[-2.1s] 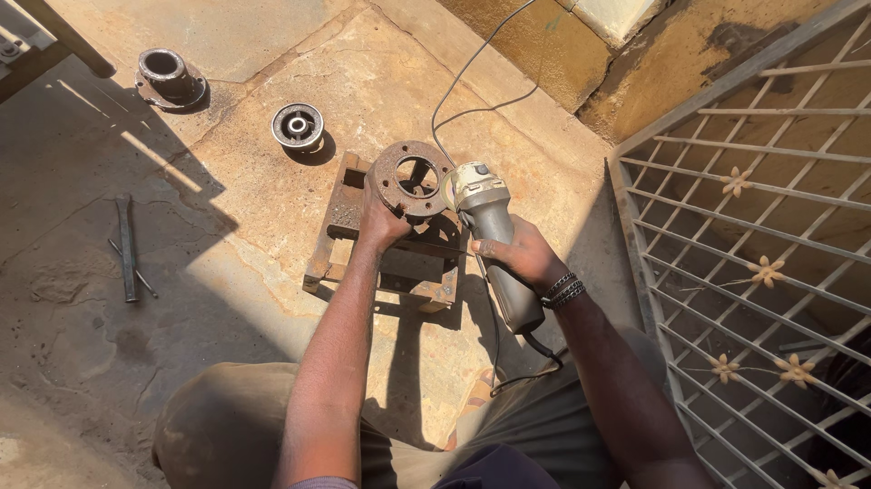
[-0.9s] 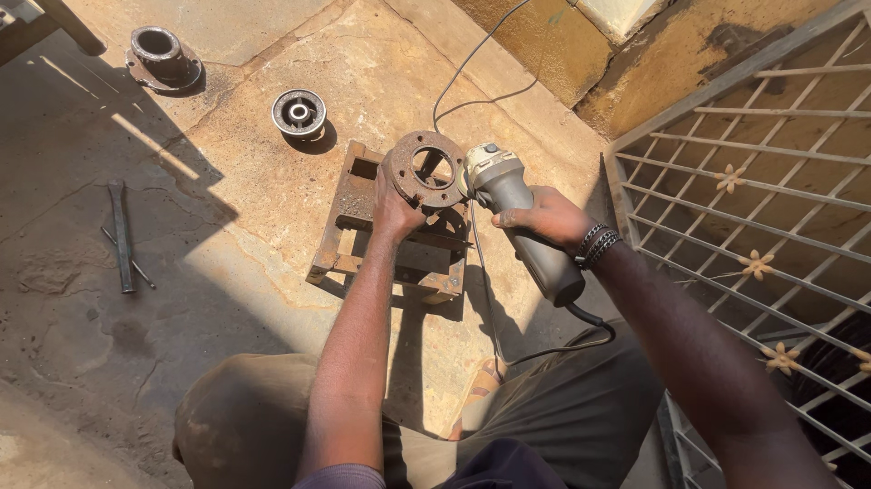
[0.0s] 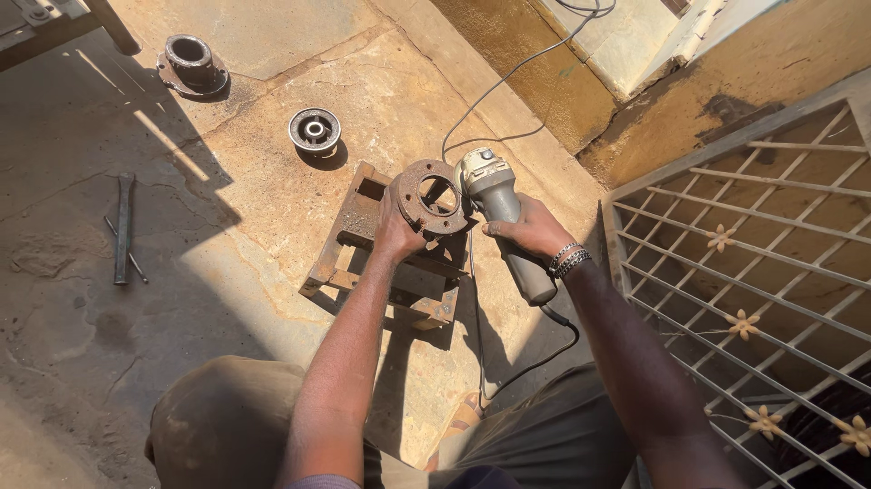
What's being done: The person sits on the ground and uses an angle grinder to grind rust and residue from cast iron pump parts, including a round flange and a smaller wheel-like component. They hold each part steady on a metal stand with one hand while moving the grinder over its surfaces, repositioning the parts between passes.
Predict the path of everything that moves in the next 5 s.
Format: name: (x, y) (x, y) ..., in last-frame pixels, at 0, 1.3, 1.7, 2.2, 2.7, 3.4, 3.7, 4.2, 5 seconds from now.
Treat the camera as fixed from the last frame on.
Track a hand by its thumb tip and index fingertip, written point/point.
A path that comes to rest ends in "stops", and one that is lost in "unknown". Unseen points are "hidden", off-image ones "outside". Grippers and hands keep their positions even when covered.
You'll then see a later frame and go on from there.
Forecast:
rusty round flanged pump housing: (433, 198) (424, 200) (421, 201) (422, 199) (421, 199) (415, 200) (411, 201) (410, 197) (393, 194)
gray corded angle grinder: (505, 221) (499, 228) (496, 230) (497, 232) (493, 234) (484, 247) (481, 252) (488, 247) (476, 224)
left hand: (445, 222)/(403, 165) (437, 227)/(399, 169) (434, 231)/(395, 174) (438, 227)/(397, 172) (437, 226)/(397, 172) (431, 228)/(393, 173) (427, 228)/(389, 175) (421, 228)/(378, 172) (401, 231)/(353, 173)
right hand: (487, 229)/(500, 210) (481, 236)/(495, 213) (476, 240)/(491, 218) (476, 240)/(491, 218) (473, 239)/(491, 222) (464, 253)/(481, 231) (463, 256)/(481, 236) (470, 257)/(483, 235) (462, 237)/(475, 214)

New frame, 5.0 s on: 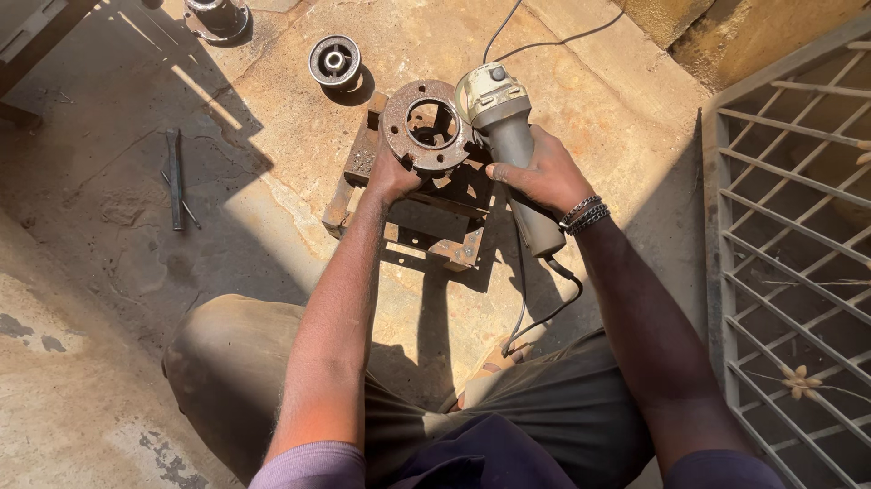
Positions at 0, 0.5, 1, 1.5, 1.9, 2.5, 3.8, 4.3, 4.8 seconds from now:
rusty round flanged pump housing: (429, 126) (421, 123) (410, 124) (416, 121) (434, 119) (445, 119) stops
gray corded angle grinder: (513, 155) (532, 146) (547, 140) (522, 154) (524, 173) (530, 186) (532, 196) (545, 164) (540, 144)
left hand: (440, 168)/(385, 106) (469, 170)/(388, 156) (430, 166)/(356, 125) (438, 161)/(363, 100) (457, 158)/(389, 99) (469, 160)/(398, 98) stops
right hand: (493, 172)/(514, 143) (512, 151)/(516, 138) (528, 149)/(533, 136) (503, 170)/(510, 144) (502, 189)/(510, 158) (511, 201)/(521, 174) (505, 203)/(522, 173) (519, 181)/(539, 150) (516, 163)/(534, 130)

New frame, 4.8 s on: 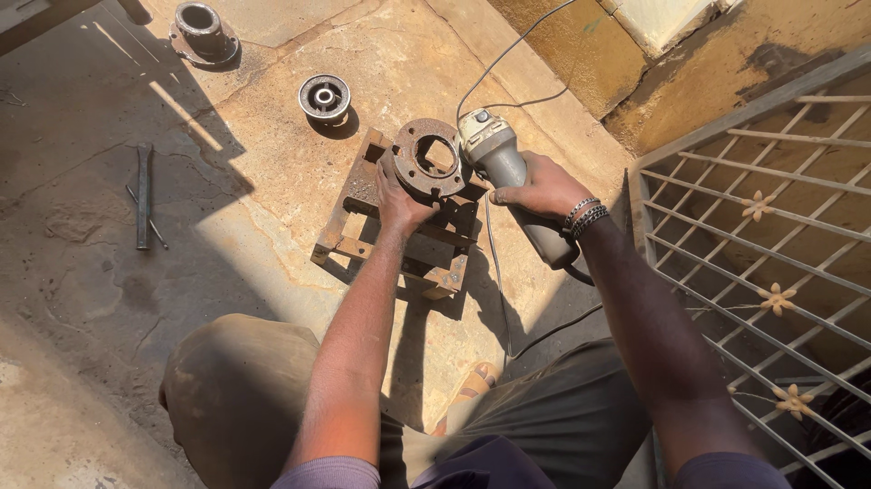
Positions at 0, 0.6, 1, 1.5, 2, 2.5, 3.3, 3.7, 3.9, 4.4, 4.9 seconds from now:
gray corded angle grinder: (513, 185) (509, 192) (507, 188) (505, 192) (504, 195) (497, 197) (502, 200) (502, 190) (506, 193) (516, 210) (511, 204)
left hand: (450, 197)/(387, 135) (449, 200)/(385, 138) (442, 203)/(381, 140) (438, 206)/(377, 142) (438, 203)/(378, 141) (438, 206)/(371, 145) (438, 207)/(374, 145) (438, 204)/(381, 142) (441, 204)/(376, 145) (446, 196)/(391, 140) (448, 202)/(387, 142)
right hand: (495, 199)/(506, 173) (491, 202)/(501, 180) (487, 199)/(501, 173) (487, 204)/(501, 178) (486, 204)/(498, 181) (476, 206)/(493, 175) (486, 214)/(496, 183) (490, 214)/(502, 163) (495, 216)/(505, 166) (502, 229)/(507, 191) (491, 212)/(502, 186)

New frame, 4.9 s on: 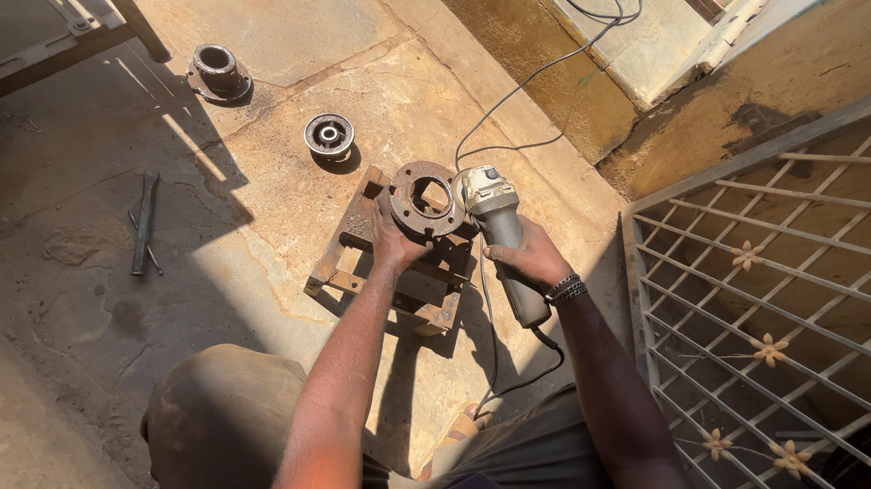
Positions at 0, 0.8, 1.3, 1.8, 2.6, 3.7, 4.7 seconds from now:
rusty round flanged pump housing: (426, 201) (431, 198) (439, 197) (434, 197) (392, 205) (408, 196) (428, 198)
gray corded angle grinder: (505, 243) (517, 261) (525, 245) (513, 275) (519, 259) (505, 254) (507, 273)
left hand: (444, 238)/(386, 179) (446, 240)/(388, 177) (453, 238)/(395, 174) (448, 239)/(391, 175) (396, 252)/(365, 191) (436, 223)/(369, 203) (444, 229)/(397, 188)
right hand: (485, 251)/(497, 225) (496, 267)/(502, 252) (504, 248)/(512, 239) (492, 280)/(500, 265) (508, 266)/(505, 250) (489, 264)/(495, 247) (490, 286)/(498, 259)

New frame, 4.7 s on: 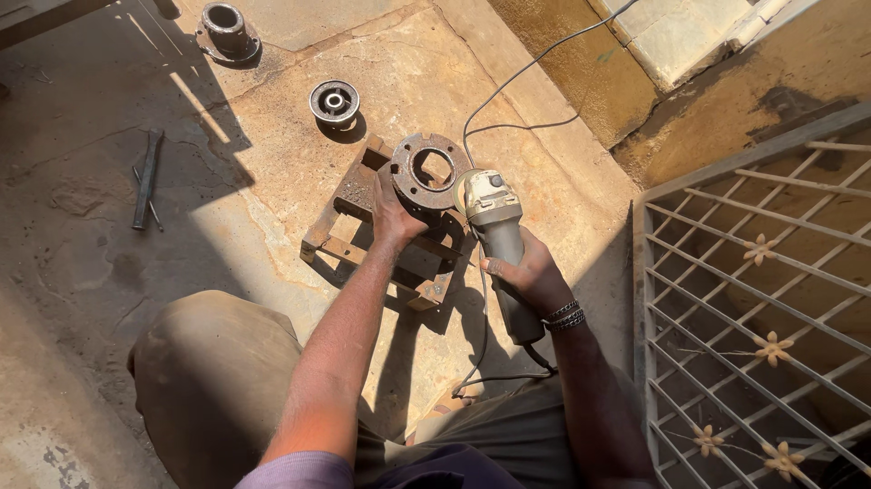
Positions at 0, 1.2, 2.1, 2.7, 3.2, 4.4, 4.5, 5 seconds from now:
gray corded angle grinder: (504, 253) (515, 250) (515, 228) (515, 237) (513, 241) (499, 235) (503, 248) (515, 220)
right hand: (485, 263)/(496, 238) (491, 251)/(503, 240) (491, 232)/(507, 217) (491, 243)/(506, 223) (491, 253)/(504, 222) (478, 245)/(497, 213) (484, 258)/(500, 225) (494, 235)/(510, 202)

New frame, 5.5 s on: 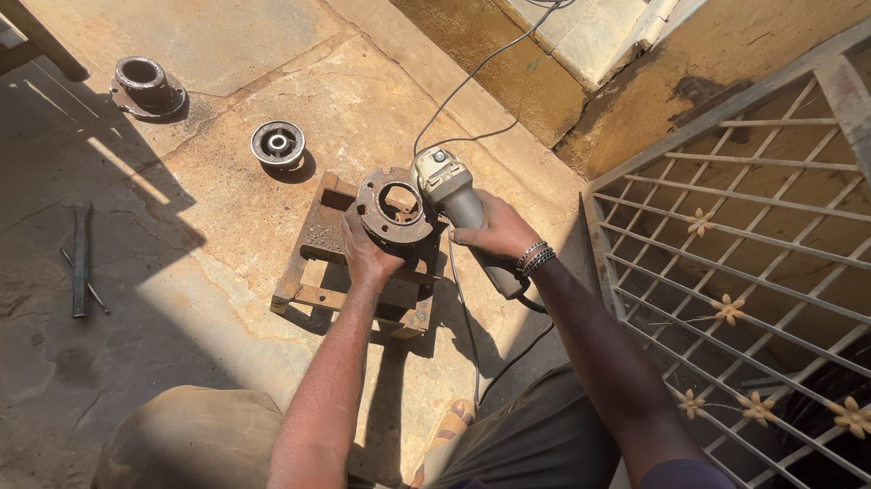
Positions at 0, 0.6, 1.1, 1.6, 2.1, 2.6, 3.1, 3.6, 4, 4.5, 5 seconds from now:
rusty round flanged pump housing: (396, 206) (398, 209) (394, 209) (386, 207) (372, 206) (377, 199) (396, 201) (398, 201) (374, 205) (340, 206) (351, 209)
gray corded angle grinder: (468, 219) (480, 227) (478, 238) (470, 250) (478, 274) (469, 258) (484, 270) (480, 279) (490, 270) (491, 263) (485, 265)
left hand: (417, 232)/(365, 199) (416, 236)/(366, 202) (412, 237)/(360, 201) (405, 237)/(353, 199) (399, 236)/(344, 198) (403, 234)/(347, 190) (418, 234)/(362, 195) (416, 235)/(365, 199) (396, 239)/(337, 201) (369, 232)/(306, 201) (362, 243)/(348, 204)
right hand: (454, 238)/(467, 198) (461, 242)/(470, 210) (463, 253)/(470, 222) (455, 265)/(464, 232) (461, 287)/(464, 267) (457, 264)/(460, 246) (469, 268)/(470, 259) (466, 280)/(469, 265) (484, 265)/(474, 259) (490, 255)/(477, 249) (479, 261)/(466, 254)

